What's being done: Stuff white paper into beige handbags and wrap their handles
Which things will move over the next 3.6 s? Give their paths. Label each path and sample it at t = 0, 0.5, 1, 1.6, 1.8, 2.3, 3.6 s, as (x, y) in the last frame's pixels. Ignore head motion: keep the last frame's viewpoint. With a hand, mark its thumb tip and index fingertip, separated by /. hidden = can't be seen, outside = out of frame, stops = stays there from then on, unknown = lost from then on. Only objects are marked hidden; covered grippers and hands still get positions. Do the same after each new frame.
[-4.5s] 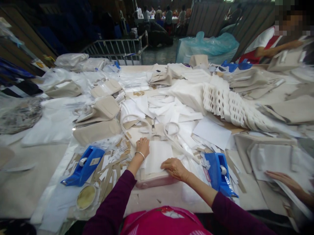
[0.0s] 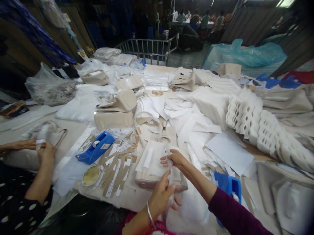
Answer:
white-wrapped beige strap: (170, 171) (171, 173) (171, 157) (194, 163) (191, 164) (179, 139) (182, 148)
left hand: (173, 183)/(171, 173) (168, 196)/(178, 197) (177, 177)/(170, 174) (195, 184)/(192, 177) (194, 182)/(190, 180) (184, 159)/(183, 155) (181, 162)/(182, 156)
right hand: (166, 158)/(166, 152) (171, 144)/(171, 138) (178, 141)/(175, 139) (192, 154)/(190, 151) (198, 147)/(194, 146) (185, 157)/(181, 163) (187, 164)/(186, 169)

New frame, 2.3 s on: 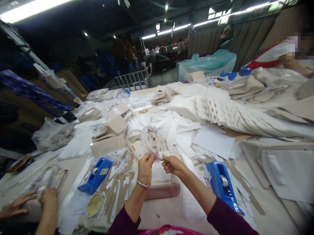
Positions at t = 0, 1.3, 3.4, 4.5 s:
white-wrapped beige strap: (152, 142) (155, 148) (158, 163) (158, 154)
left hand: (155, 155)/(156, 153) (155, 159)/(157, 154) (154, 154)/(160, 157) (159, 147)/(160, 152)
right hand: (162, 155)/(161, 161) (161, 160)/(161, 163) (158, 170)/(159, 169) (160, 162)/(159, 160)

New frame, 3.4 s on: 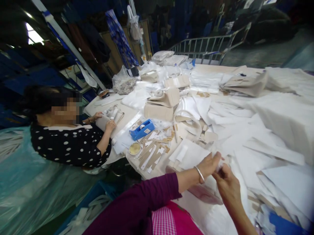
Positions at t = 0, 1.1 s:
white-wrapped beige strap: (219, 166) (214, 153)
left hand: (223, 156)/(226, 162) (218, 145)/(216, 152)
right hand: (213, 172)/(214, 171) (212, 162)/(212, 160)

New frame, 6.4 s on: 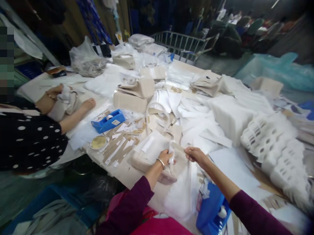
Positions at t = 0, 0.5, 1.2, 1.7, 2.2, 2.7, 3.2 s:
narrow paper strip: (182, 151) (179, 155) (179, 152) (171, 149) (168, 148) (169, 150) (170, 151)
right hand: (185, 150)/(187, 153) (183, 157)/(187, 158) (184, 152)/(182, 152) (171, 148)/(170, 149) (170, 148)/(166, 147) (168, 147)/(166, 147) (177, 150)/(169, 152)

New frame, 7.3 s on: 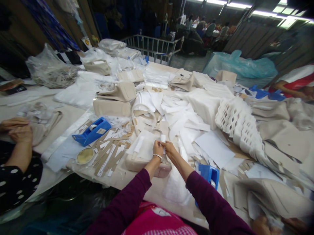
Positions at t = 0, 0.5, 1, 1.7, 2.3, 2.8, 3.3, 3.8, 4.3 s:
beige handbag with white sheet: (147, 154) (150, 153) (157, 156) (157, 154) (159, 154) (157, 158) (157, 161) stops
white-wrapped beige strap: (144, 111) (144, 111) (144, 111) (144, 111) (144, 111) (144, 111) (140, 109) (140, 104) (178, 94)
left hand: (163, 145)/(162, 144) (136, 136)/(136, 133) (142, 144)/(142, 144) (140, 151)/(142, 149) (141, 157)/(142, 158) (142, 175)/(141, 165) (141, 175)/(140, 167) (131, 146)/(133, 143) (149, 119)/(148, 111)

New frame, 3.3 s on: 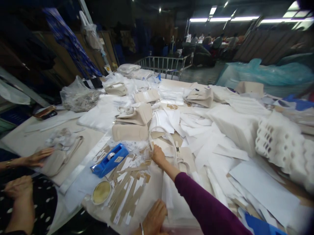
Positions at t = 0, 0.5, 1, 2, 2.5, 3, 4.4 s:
white-wrapped beige strap: (160, 134) (165, 133) (238, 142) (269, 171) (220, 194) (196, 212) (188, 210)
left hand: (172, 234)/(168, 218) (157, 188)/(158, 183) (177, 152)/(174, 140) (213, 183)/(208, 183) (229, 193)/(229, 187) (198, 198)/(200, 190) (201, 234)/(198, 215)
right hand: (154, 154)/(154, 148) (164, 135)/(162, 132) outside/(290, 190) outside outside/(256, 227) outside (200, 224)/(190, 221)

